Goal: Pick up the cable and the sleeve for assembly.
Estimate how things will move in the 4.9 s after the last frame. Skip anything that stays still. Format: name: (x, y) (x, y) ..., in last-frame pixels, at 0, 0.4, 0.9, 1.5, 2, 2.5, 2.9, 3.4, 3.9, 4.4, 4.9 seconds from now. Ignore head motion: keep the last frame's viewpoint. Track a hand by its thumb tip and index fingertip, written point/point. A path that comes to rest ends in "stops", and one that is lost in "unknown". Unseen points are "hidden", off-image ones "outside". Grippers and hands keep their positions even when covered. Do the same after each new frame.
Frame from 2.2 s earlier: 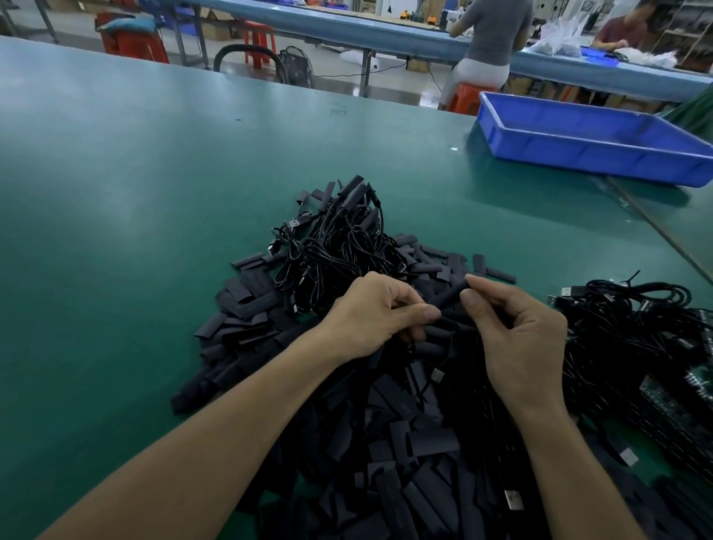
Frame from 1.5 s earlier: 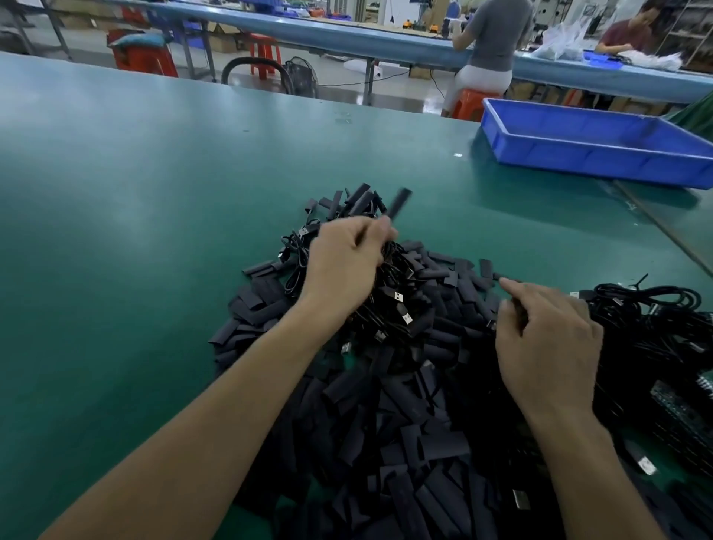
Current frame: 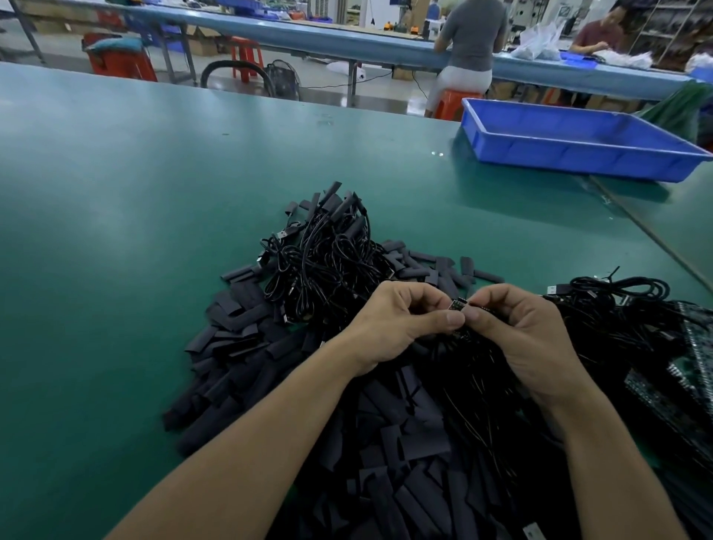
black USB cable with small circuit board: (455, 310) (455, 310) (381, 185) (426, 307) (401, 231) (410, 304) (415, 301) (422, 299) (422, 296) (420, 306) (422, 309)
flat black sleeve: hidden hidden hidden hidden (458, 292) (456, 309) (460, 308) (465, 305) (461, 306) (452, 311) (455, 313)
circuit board strip with black cables: (474, 323) (471, 321) (509, 306) hidden hidden (498, 299) stops
left hand: (460, 320)/(453, 315) (459, 321)/(455, 323) (389, 191)/(397, 197) (423, 301)/(419, 305) (382, 225)/(393, 236) (397, 300)/(409, 300) (399, 299)/(413, 295) (402, 295)/(417, 293) (402, 293)/(416, 290) (408, 302)/(424, 300) (420, 309)/(412, 318)
right hand: (464, 316)/(467, 305) (473, 318)/(468, 308) (494, 301)/(498, 283) (440, 323)/(436, 317) (462, 291)/(455, 299) (433, 310)/(432, 296) (438, 309)/(444, 294) (443, 306)/(450, 294) (437, 306)/(445, 292) (430, 317)/(437, 298) (435, 316)/(438, 303)

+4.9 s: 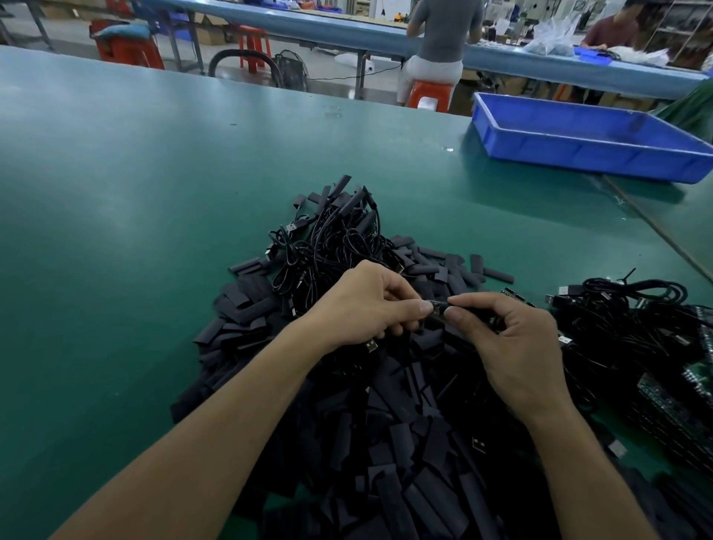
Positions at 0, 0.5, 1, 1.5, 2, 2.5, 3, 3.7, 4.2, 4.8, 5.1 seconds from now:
black USB cable with small circuit board: (432, 306) (431, 305) (430, 311) (427, 302) (434, 299) (434, 300) (435, 300) (430, 320) (430, 317) stops
flat black sleeve: (466, 312) (464, 309) (458, 308) (448, 292) (456, 289) (454, 288) (455, 289) (456, 321) stops
left hand: (430, 306)/(421, 315) (426, 304)/(428, 310) (430, 306)/(426, 319) (429, 303)/(423, 317) (432, 299)/(433, 317) (434, 302)/(437, 316) (434, 302)/(439, 319) (426, 317)/(430, 335) stops
right hand: (445, 313)/(450, 301) (445, 309)/(450, 299) (439, 311)/(449, 286) (450, 298)/(470, 268) (468, 289)/(477, 274) (462, 289)/(475, 273) (461, 290)/(476, 271) (430, 332)/(438, 308) (437, 324)/(443, 303) (440, 326)/(445, 304) (436, 331)/(441, 306)

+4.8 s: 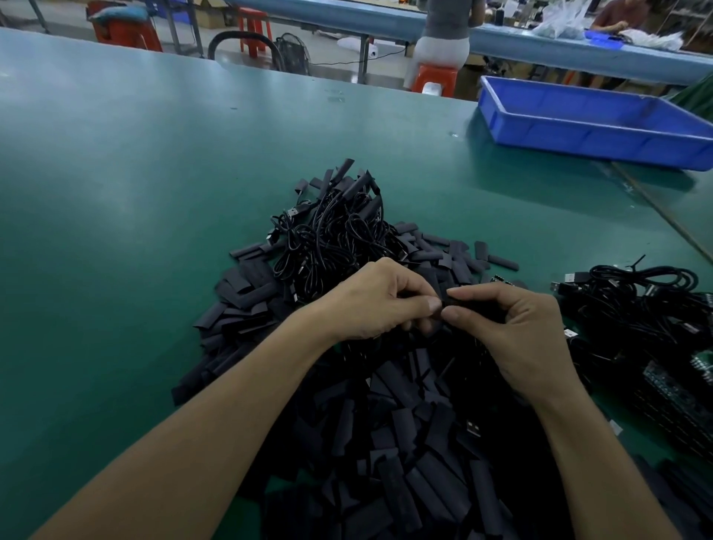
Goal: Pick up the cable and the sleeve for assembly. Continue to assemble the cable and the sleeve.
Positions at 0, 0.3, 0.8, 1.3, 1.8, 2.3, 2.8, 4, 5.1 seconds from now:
black USB cable with small circuit board: (438, 303) (436, 301) (435, 295) (435, 288) (439, 289) (435, 288) (436, 298) (362, 176) (340, 192)
flat black sleeve: (466, 306) (464, 305) (462, 298) (459, 277) (461, 275) (457, 276) (455, 286) (378, 157) (346, 168)
circuit board strip with black cables: (505, 283) (505, 283) hidden hidden hidden hidden hidden (502, 277) (492, 299)
left hand: (434, 301)/(437, 319) (434, 297)/(436, 317) (431, 293)/(438, 310) (432, 287)/(438, 304) (436, 287)/(443, 303) (434, 286)/(441, 302) (440, 299)/(439, 313) (355, 175)/(369, 169) (481, 300)/(475, 299)
right hand: (445, 312)/(451, 289) (441, 317)/(446, 292) (439, 297)/(452, 274) (461, 279)/(481, 254) (462, 279)/(481, 256) (459, 281)/(478, 259) (469, 275)/(477, 269) (508, 277)/(508, 270) (481, 298)/(483, 293)

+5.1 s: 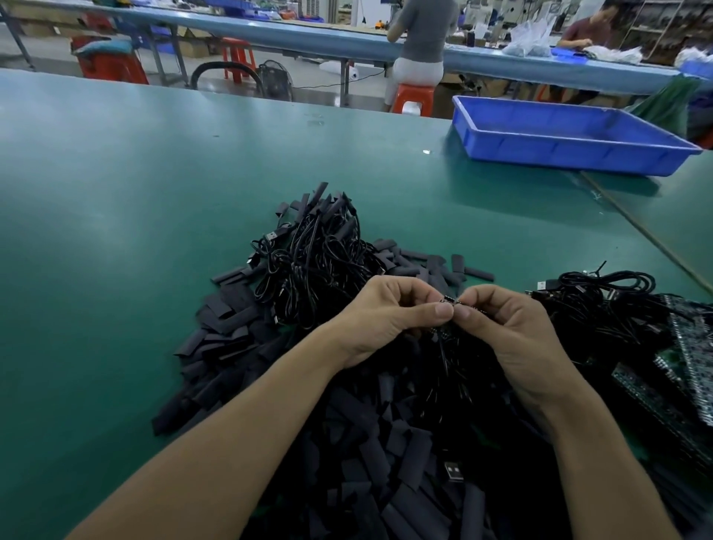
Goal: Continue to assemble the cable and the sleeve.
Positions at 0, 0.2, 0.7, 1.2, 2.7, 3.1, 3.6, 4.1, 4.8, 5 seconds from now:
black USB cable with small circuit board: (444, 304) (446, 304) (381, 223) (378, 206) (399, 273) (401, 295) (400, 293) (405, 295) stops
flat black sleeve: hidden hidden hidden hidden (395, 306) (443, 288) (443, 301) (446, 303) (440, 305) (439, 305)
circuit board strip with black cables: (459, 312) (461, 312) (489, 307) hidden hidden hidden hidden hidden hidden hidden
left hand: (452, 313)/(446, 312) (450, 313)/(445, 313) (384, 205)/(383, 209) (379, 188)/(383, 196) (390, 262)/(393, 273) (397, 280)/(402, 292) (383, 288)/(397, 287) (389, 289)/(403, 291) stops
right hand: (450, 312)/(453, 306) (453, 313)/(455, 307) (490, 288)/(495, 275) (399, 333)/(385, 311) (389, 317)/(383, 314) (458, 292)/(441, 273) (423, 306)/(428, 283) (431, 304)/(432, 288) (421, 306)/(428, 285) (422, 308)/(428, 287)

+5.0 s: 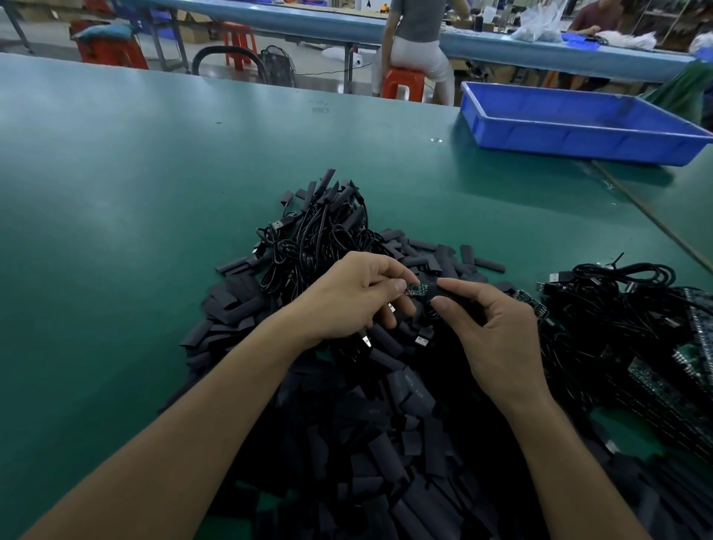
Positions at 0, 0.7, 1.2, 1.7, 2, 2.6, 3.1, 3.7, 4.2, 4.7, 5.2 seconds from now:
black USB cable with small circuit board: (414, 289) (420, 295) (416, 297) (417, 296) (417, 301) (412, 303) (412, 305) (410, 302) (409, 295) stops
flat black sleeve: (451, 297) (455, 303) (448, 308) (455, 307) (450, 311) (444, 312) (446, 311) (441, 303) (433, 283) stops
left hand: (399, 280)/(417, 285) (415, 291)/(401, 301) (412, 295)/(403, 313) (408, 293)/(406, 312) (412, 298)/(407, 317) (412, 302)/(409, 323) (408, 303)/(411, 316) (408, 298)/(411, 313) (408, 292)/(414, 307) stops
right hand: (432, 299)/(439, 278) (433, 301)/(433, 285) (427, 311)/(428, 284) (432, 304)/(433, 285) (423, 311)/(426, 287) (419, 316)/(420, 288) (420, 311)/(424, 289) (421, 303)/(439, 265) (441, 285)/(455, 264) (438, 283)/(462, 261) (440, 285)/(456, 266)

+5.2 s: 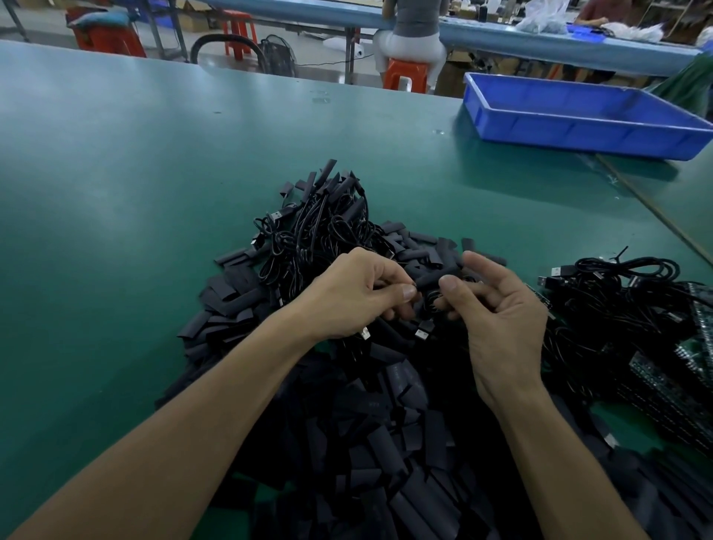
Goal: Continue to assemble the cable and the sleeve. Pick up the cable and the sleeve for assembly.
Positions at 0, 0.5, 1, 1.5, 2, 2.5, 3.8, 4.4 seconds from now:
black USB cable with small circuit board: (412, 288) (404, 249) (325, 188) (315, 198) stops
flat black sleeve: (438, 277) (431, 234) (331, 157) (318, 168) stops
green circuit board panel with black cables: hidden hidden (503, 291) (481, 267) (458, 272) (494, 256) (457, 282) (457, 279)
left hand: (411, 286)/(417, 299) (403, 250)/(410, 261) (325, 182)/(324, 177) (455, 266)/(461, 245) (441, 278)/(441, 279) (452, 239)/(429, 265) (446, 277)/(442, 247) (461, 279)/(444, 255)
right hand: (441, 278)/(457, 259) (454, 272)/(463, 256) (485, 289)/(505, 271) (497, 269)/(516, 232) (464, 271)/(467, 263) (501, 263)/(512, 264) (465, 275)/(473, 267) (467, 279)/(467, 275)

